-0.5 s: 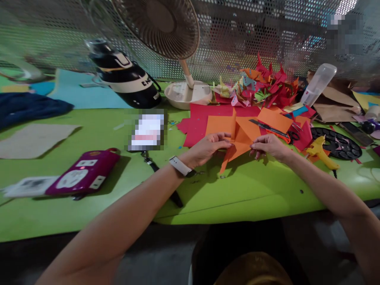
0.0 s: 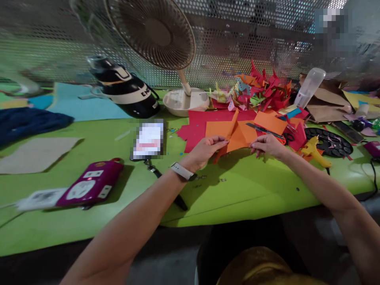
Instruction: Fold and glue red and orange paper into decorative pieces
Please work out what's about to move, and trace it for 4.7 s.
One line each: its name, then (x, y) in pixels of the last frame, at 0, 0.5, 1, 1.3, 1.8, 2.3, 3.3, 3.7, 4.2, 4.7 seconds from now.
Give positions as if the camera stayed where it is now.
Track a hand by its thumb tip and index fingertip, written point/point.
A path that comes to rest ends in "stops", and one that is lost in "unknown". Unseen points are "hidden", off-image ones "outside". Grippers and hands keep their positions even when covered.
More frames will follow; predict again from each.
folded orange paper piece: (235, 136) (233, 138) (234, 140) (235, 141) (237, 142) (234, 139) (223, 136) stops
black-handled scissors: (280, 134) (280, 134) (280, 136) (282, 134) (286, 130) (276, 136) (246, 154) stops
left hand: (232, 144)/(229, 143) (229, 144)/(228, 141) (230, 146)/(229, 143) (231, 146)/(231, 143) (233, 145)/(231, 143) (230, 142)/(227, 142) (218, 136)/(221, 135) (219, 135)/(221, 135) (220, 136)/(222, 135) (221, 137)/(224, 136)
right hand: (249, 146)/(250, 149) (283, 126)/(281, 127) (286, 141)/(287, 138) unknown

